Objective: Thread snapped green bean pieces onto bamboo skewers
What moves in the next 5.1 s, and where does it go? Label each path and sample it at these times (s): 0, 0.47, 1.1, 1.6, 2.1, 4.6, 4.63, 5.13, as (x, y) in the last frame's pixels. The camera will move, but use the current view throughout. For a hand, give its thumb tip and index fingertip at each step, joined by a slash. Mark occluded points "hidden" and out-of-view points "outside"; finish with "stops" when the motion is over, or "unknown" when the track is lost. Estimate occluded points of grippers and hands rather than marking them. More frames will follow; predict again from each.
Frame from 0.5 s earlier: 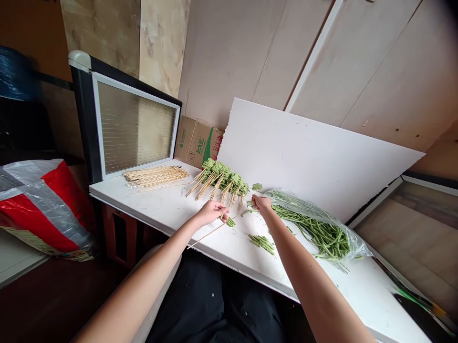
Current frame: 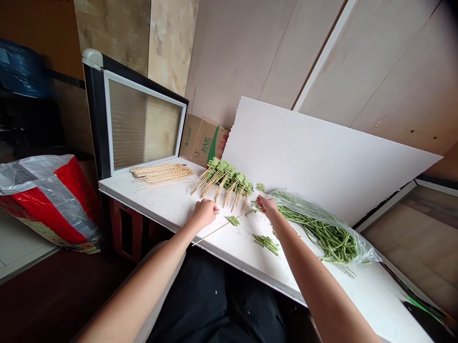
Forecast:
small bunch of green bean skewers: (260, 191) (259, 186) (258, 193) (256, 199) (255, 200) (303, 205) stops
left hand: (217, 212)/(217, 214) (213, 209)/(213, 211) (221, 209)/(222, 211) (221, 210)/(222, 214) (223, 210)/(224, 214) (244, 202)/(243, 200) (244, 202)/(243, 200) (248, 202)/(245, 201)

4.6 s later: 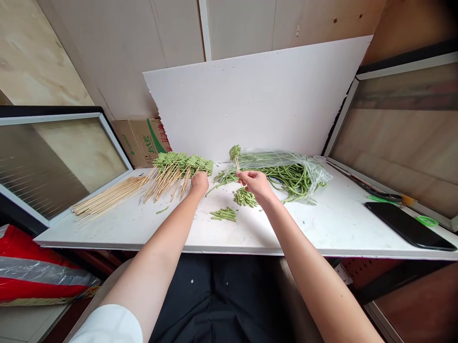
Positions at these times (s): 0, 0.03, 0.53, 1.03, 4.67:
left hand: (205, 182)/(205, 181) (205, 182)/(205, 181) (208, 181)/(207, 181) (190, 172)/(184, 170) unknown

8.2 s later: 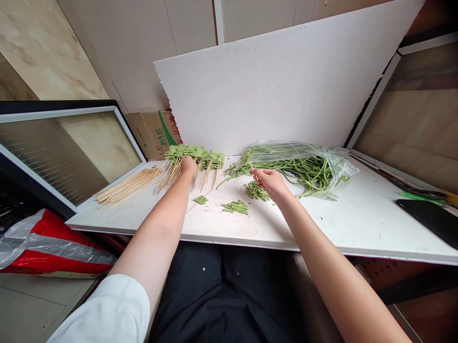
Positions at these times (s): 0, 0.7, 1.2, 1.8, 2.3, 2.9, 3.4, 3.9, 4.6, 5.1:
left hand: (194, 163)/(193, 163) (200, 166)/(195, 165) (194, 165)/(194, 164) (204, 168)/(201, 167) (200, 173)/(198, 171) (196, 172)/(197, 171) (194, 170)/(195, 169) (199, 172)/(197, 171) (190, 170)/(189, 169) (192, 170)/(191, 168)

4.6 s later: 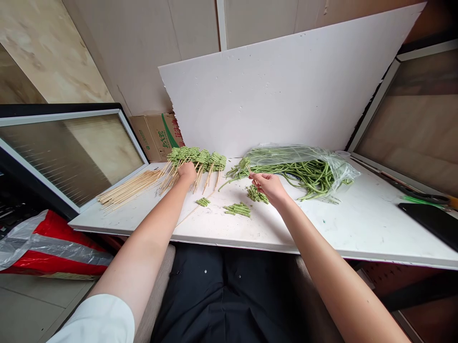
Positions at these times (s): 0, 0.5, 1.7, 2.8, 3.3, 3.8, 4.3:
small bunch of green bean skewers: (248, 170) (249, 170) (249, 170) (251, 170) (248, 169) (233, 169) (235, 164)
left hand: (192, 173)/(191, 171) (194, 172)/(193, 170) (198, 164)/(195, 165) (201, 163)/(195, 162) (201, 159)/(196, 166) (190, 192)/(189, 202) (207, 178)/(209, 182)

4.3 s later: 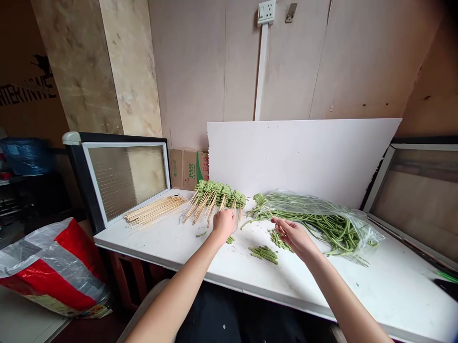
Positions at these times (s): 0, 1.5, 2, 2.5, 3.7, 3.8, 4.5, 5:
small bunch of green bean skewers: (266, 209) (280, 208) (280, 209) (279, 211) (281, 213) (281, 213) (280, 214) (277, 214)
left hand: (233, 216)/(233, 219) (237, 208)/(232, 204) (232, 206)/(231, 208) (247, 215)/(245, 214) (239, 209)/(236, 214) (239, 210)/(236, 214) (241, 212)/(239, 212) (242, 213)/(236, 217)
right hand: (274, 218)/(272, 225) (284, 215)/(291, 228) (284, 216)/(287, 227) (284, 216)/(291, 231) (285, 216)/(291, 232) (284, 216)/(291, 232) (282, 217)/(289, 233) (281, 218)/(285, 230)

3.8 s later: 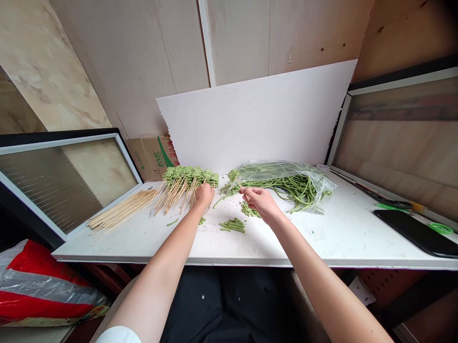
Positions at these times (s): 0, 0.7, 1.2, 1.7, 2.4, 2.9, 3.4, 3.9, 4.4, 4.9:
small bunch of green bean skewers: (238, 184) (238, 185) (236, 185) (224, 189) (211, 202) (202, 203) (206, 202) (198, 204) stops
left hand: (212, 189)/(210, 193) (215, 191)/(213, 191) (213, 192)/(209, 197) (187, 215)/(187, 227) (210, 225)/(214, 232) (214, 227)/(214, 233) (214, 234)/(212, 237) (203, 220)/(205, 224) (202, 218)/(203, 218) (202, 218)/(204, 217)
right hand: (240, 186)/(251, 200) (239, 187)/(249, 201) (239, 188)/(246, 199) (228, 196)/(236, 208) (211, 213)/(219, 221) (203, 224)/(209, 229) (203, 224)/(207, 232) (197, 233)/(201, 234) stops

